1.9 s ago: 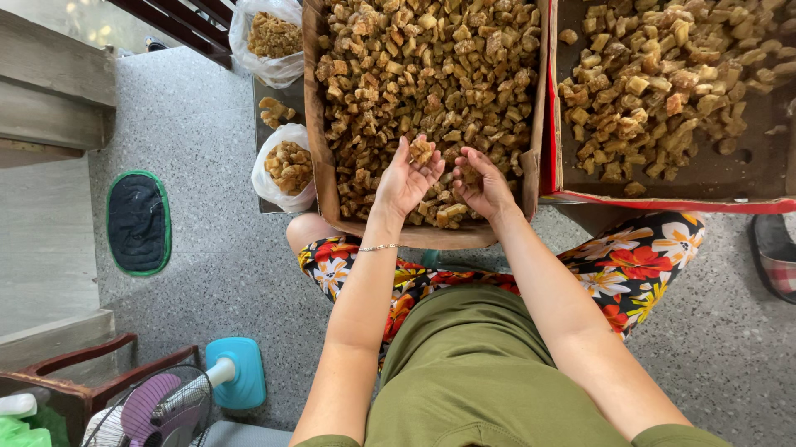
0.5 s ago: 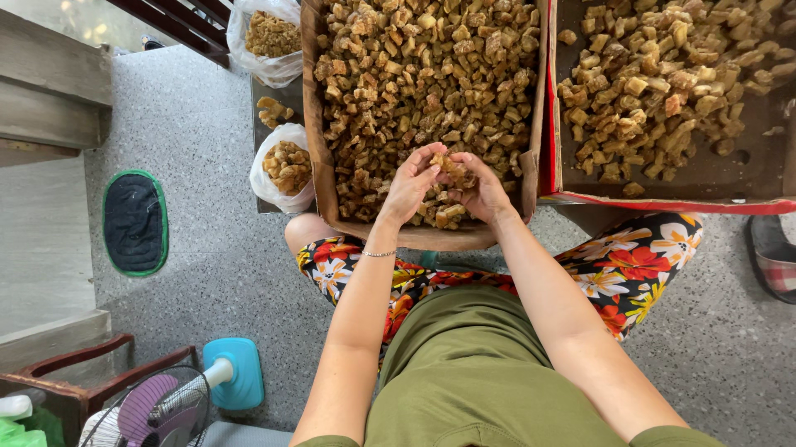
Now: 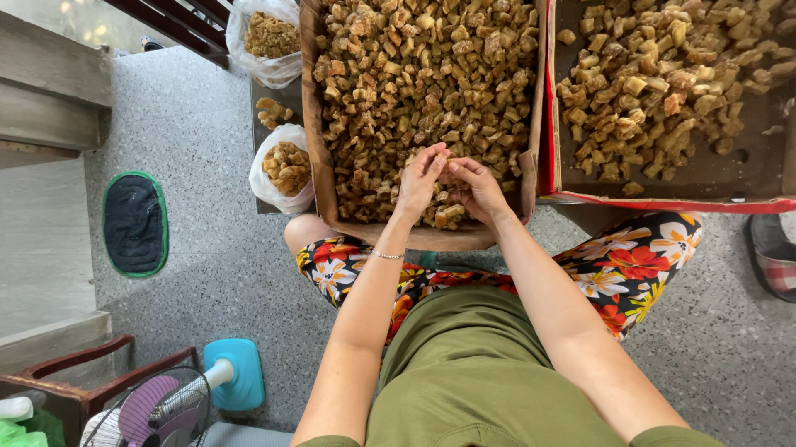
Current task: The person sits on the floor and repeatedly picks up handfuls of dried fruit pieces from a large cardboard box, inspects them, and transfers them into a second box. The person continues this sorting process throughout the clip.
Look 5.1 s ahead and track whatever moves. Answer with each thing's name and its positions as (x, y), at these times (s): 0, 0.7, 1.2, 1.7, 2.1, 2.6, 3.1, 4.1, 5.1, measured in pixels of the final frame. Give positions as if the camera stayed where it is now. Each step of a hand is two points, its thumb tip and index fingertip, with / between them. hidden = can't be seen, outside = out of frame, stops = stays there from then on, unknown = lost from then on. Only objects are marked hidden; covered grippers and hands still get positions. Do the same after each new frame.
handful of dried fruit pieces: (453, 179) (466, 172) (562, 113) hidden hidden hidden hidden hidden hidden
handful of dried fruit pieces: hidden hidden hidden (363, 174) (416, 164) (439, 166) (441, 162) (494, 161) (455, 158)
left hand: (441, 158)/(444, 145) (463, 172)/(468, 141) (349, 171)/(341, 162) (368, 182)/(359, 169) (414, 169)/(411, 159) (437, 159)/(437, 156) (429, 156)/(438, 156) (431, 174)/(435, 169) (436, 159)/(440, 152)
right hand: (455, 164)/(450, 164) (492, 143)/(459, 145) (608, 86)/(569, 97) (665, 62)/(664, 61) (440, 165)/(433, 155) (449, 167)/(441, 157) (454, 164)/(441, 158) (504, 137)/(495, 139) (462, 155)/(453, 153)

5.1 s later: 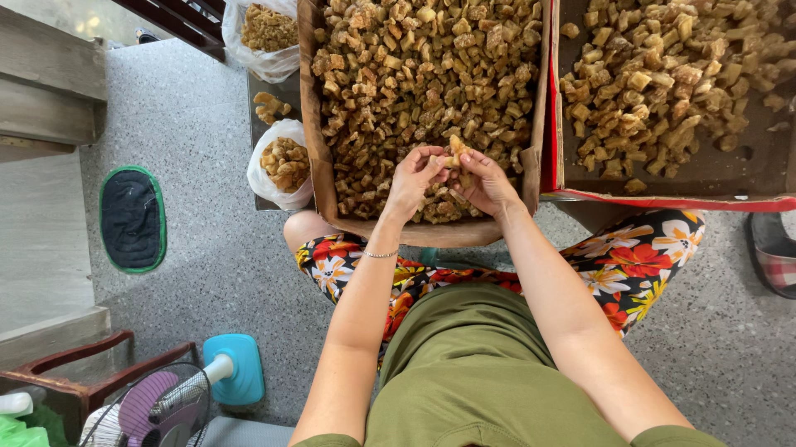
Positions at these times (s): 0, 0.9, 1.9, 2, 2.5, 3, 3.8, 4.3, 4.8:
handful of dried fruit pieces: (458, 156) (468, 165) (656, 80) hidden hidden hidden hidden hidden hidden
left hand: (439, 158)/(443, 151) (425, 149)/(437, 150) (452, 194)/(429, 145) (452, 188)/(426, 138) (454, 190)/(437, 163) (429, 184)/(423, 155) (458, 172)/(460, 156) (424, 134)/(445, 137) (415, 135)/(443, 136)
right hand: (464, 154)/(456, 152) (470, 152)/(461, 146) (664, 48)/(689, 25) (692, 38)/(732, 9) (493, 138)/(485, 133) (484, 149)/(477, 145) (488, 137)/(455, 143) (501, 137)/(463, 140) (484, 145)/(457, 150)

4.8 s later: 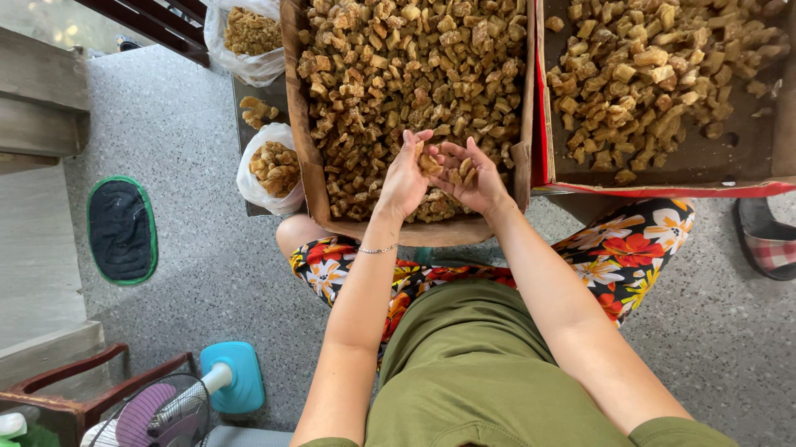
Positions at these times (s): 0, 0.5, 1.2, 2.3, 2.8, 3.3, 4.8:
left hand: (404, 134)/(432, 134) (448, 143)/(449, 133) (443, 171)/(442, 123) (451, 179)/(447, 163) (426, 162)/(431, 159) (438, 159)/(436, 149) (436, 156)/(449, 141)
right hand: (473, 141)/(446, 147) (471, 136)/(444, 148) (446, 155)/(442, 157) (473, 144)/(460, 139) (468, 143)/(452, 144) (453, 154)/(448, 156) (460, 147)/(449, 154)

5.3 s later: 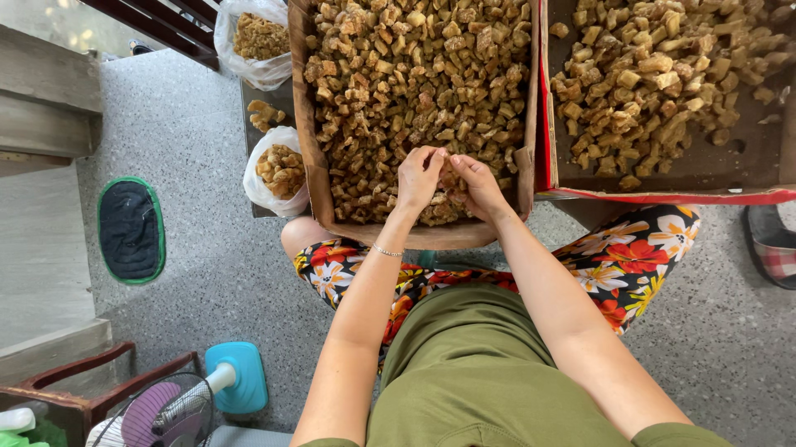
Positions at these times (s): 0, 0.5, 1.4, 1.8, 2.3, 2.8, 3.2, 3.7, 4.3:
handful of dried fruit pieces: (450, 176) (451, 182) (496, 154) hidden hidden hidden hidden hidden hidden
left hand: (442, 151)/(440, 153) (445, 153)/(445, 159) (415, 143)/(426, 156) (433, 148)/(432, 133) (446, 156)/(438, 126) (444, 147)/(446, 154) (446, 149)/(451, 165) (445, 159)/(447, 170) (437, 163)/(440, 173)
right hand: (457, 158)/(444, 166) (454, 159)/(446, 174) (510, 120)/(488, 133) (611, 47)/(604, 41) (469, 131)/(454, 161) (459, 136)/(459, 168) (458, 141)/(459, 176) (456, 149)/(462, 185) (448, 150)/(454, 189)

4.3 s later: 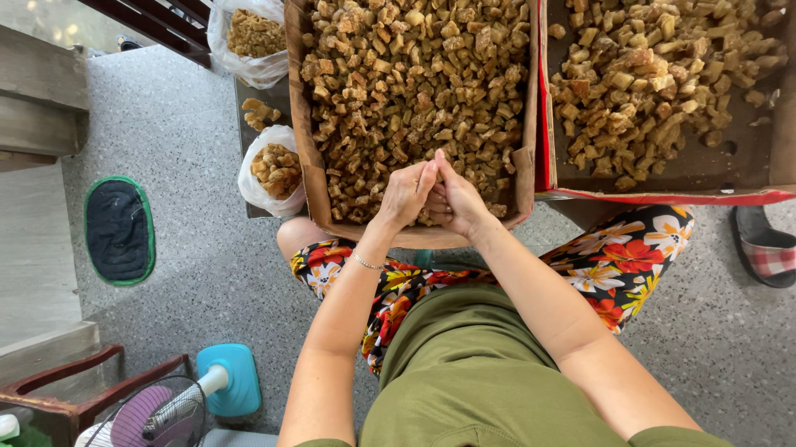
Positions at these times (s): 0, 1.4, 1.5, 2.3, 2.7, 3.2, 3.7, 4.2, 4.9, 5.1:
handful of dried fruit pieces: hidden (410, 165) (429, 166) (459, 163) (465, 156) (488, 153) (469, 156) (459, 162) stops
left hand: (432, 164)/(434, 174) (411, 174)/(416, 165) (427, 160)/(438, 161) (451, 152)/(452, 140) (425, 157)/(427, 140) (430, 206)/(439, 182) (422, 175)/(424, 157) (437, 158)/(435, 146) (439, 158)/(440, 146) (455, 171)/(444, 154)
right hand: (443, 151)/(449, 190) (508, 112)/(505, 108) (475, 134)/(452, 132) (480, 141)/(446, 144) (495, 139)/(463, 136) (511, 133)/(490, 130) (494, 137)/(470, 135) (489, 136)/(456, 137) (483, 141)/(455, 143) (479, 141)/(449, 145)

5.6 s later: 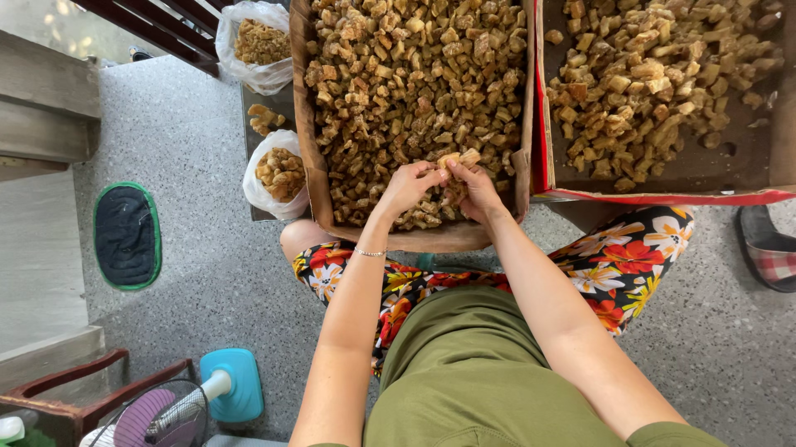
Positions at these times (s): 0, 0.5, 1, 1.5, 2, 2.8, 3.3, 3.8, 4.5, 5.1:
left hand: (444, 172)/(441, 176) (452, 180)/(453, 171) (445, 165)/(436, 145) (425, 171)/(434, 170) (433, 161)/(439, 168) (457, 179)/(456, 158) (381, 112)/(353, 84) (393, 127)/(366, 95) (435, 169)/(432, 158) (431, 154)/(443, 163)
right hand: (453, 159)/(444, 163) (472, 149)/(465, 159) (483, 147)/(466, 145) (476, 147)/(466, 149) (457, 156)/(444, 162) (491, 145)/(470, 142) (490, 141)/(462, 137) (478, 147)/(455, 143) (473, 151)/(453, 147) (451, 163)/(440, 156)

